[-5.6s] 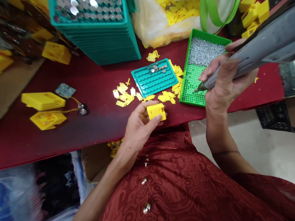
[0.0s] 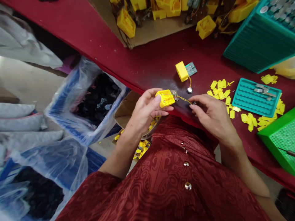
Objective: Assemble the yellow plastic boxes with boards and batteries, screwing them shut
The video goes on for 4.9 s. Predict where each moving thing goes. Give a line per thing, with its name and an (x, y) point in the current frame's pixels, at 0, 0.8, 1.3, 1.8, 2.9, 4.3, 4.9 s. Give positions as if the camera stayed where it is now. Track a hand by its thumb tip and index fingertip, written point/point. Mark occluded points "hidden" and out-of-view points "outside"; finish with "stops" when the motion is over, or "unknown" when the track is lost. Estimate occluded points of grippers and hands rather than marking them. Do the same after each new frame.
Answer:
open yellow plastic box: (165, 98) (178, 94) (183, 68) (178, 114) (187, 123) (195, 114) (201, 118)
circuit board with wired speaker: (175, 95) (187, 103) (188, 85) (195, 117) (200, 113) (205, 99) (213, 102)
left hand: (170, 98)/(161, 92) (185, 95)/(179, 83) (185, 84)/(191, 55) (180, 104)/(184, 109) (191, 111)/(198, 113) (197, 105)/(205, 109) (209, 111)/(208, 110)
right hand: (191, 105)/(186, 102) (203, 94)/(201, 99) (212, 79)/(210, 86) (212, 101)/(212, 103) (220, 95)/(218, 103) (217, 115)/(213, 116) (210, 121)/(206, 121)

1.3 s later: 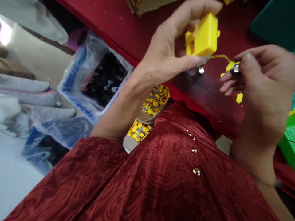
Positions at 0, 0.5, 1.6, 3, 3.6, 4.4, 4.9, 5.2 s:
open yellow plastic box: (203, 37) (187, 97) (195, 108) (205, 100) (211, 105) stops
circuit board with wired speaker: (205, 61) (207, 101) (213, 97) (220, 83) (230, 87) (233, 93) (237, 98) (243, 97)
left hand: (203, 55)/(217, 14) (193, 83)/(195, 91) (203, 94)/(210, 97) (210, 88)/(218, 94) (223, 95)/(222, 96) (231, 97)/(227, 98) (237, 112)/(223, 99) (240, 113)/(226, 99)
right hand: (237, 53)/(232, 62) (231, 81)/(230, 85) (242, 76)/(236, 87) (230, 103)/(226, 104) (222, 108)/(218, 107) (223, 110)/(216, 111) (251, 112)/(242, 106) (254, 109)/(245, 107)

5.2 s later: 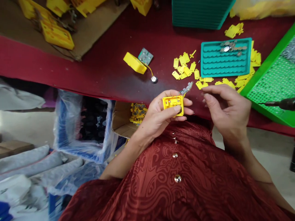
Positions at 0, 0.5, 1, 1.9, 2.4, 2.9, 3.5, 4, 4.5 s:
open yellow plastic box: (173, 105) (167, 105) (166, 98) (159, 99) (162, 100) (163, 102) (165, 103) (164, 101) (173, 109)
circuit board with wired speaker: (187, 89) (184, 85) (156, 86) (158, 119) (162, 118) (165, 117) (169, 104) (167, 114) (160, 94)
left hand: (189, 105)/(179, 96) (180, 106)/(172, 98) (183, 90)/(176, 92) (167, 103)/(166, 91) (168, 98)/(168, 87) (164, 109)/(168, 87) (170, 113)/(172, 87) (167, 111)/(169, 83) (188, 98)/(180, 102)
right hand: (204, 94)/(198, 94) (179, 88)/(186, 84) (160, 89)/(162, 89) (165, 118)/(163, 124) (170, 115)/(165, 122) (173, 115)/(168, 121) (174, 103)/(170, 106) (174, 111)/(169, 114) (165, 89)/(164, 93)

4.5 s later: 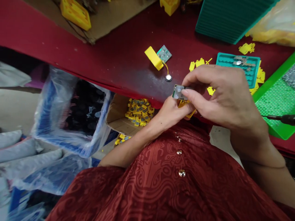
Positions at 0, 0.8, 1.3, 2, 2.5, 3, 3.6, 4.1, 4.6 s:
open yellow plastic box: (187, 109) (176, 96) (182, 98) (183, 99) (183, 100) (184, 100) (184, 103) (185, 106) (187, 102)
circuit board with wired speaker: (180, 93) (181, 109) (185, 111) (184, 114) (182, 115) (182, 115) (182, 117) (188, 109) (189, 103)
left hand: (205, 101)/(194, 103) (184, 105)/(184, 82) (189, 96)/(188, 85) (191, 101)/(190, 88) (191, 102)/(191, 90) (195, 101)/(191, 88) (185, 107)/(189, 86) (191, 115)/(195, 91) (195, 110)/(191, 91)
right hand: (185, 89)/(185, 92) (187, 108)/(183, 110) (193, 108)/(188, 113) (192, 113)/(188, 117) (189, 114)/(186, 118) (190, 114)/(185, 117) (189, 116)/(187, 117) (194, 106)/(188, 105) (196, 102)/(192, 102)

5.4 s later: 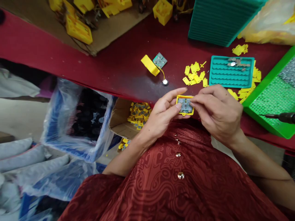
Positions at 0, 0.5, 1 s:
grey electric screwdriver: (286, 117) (286, 117) outside
open yellow plastic box: (185, 105) (191, 103) (211, 105)
circuit board with wired speaker: (185, 106) (191, 103) (211, 105)
left hand: (186, 103)/(186, 90) (194, 99)/(192, 90) (221, 102)/(213, 93)
right hand: (193, 101)/(188, 102) (202, 104)/(199, 103) outside

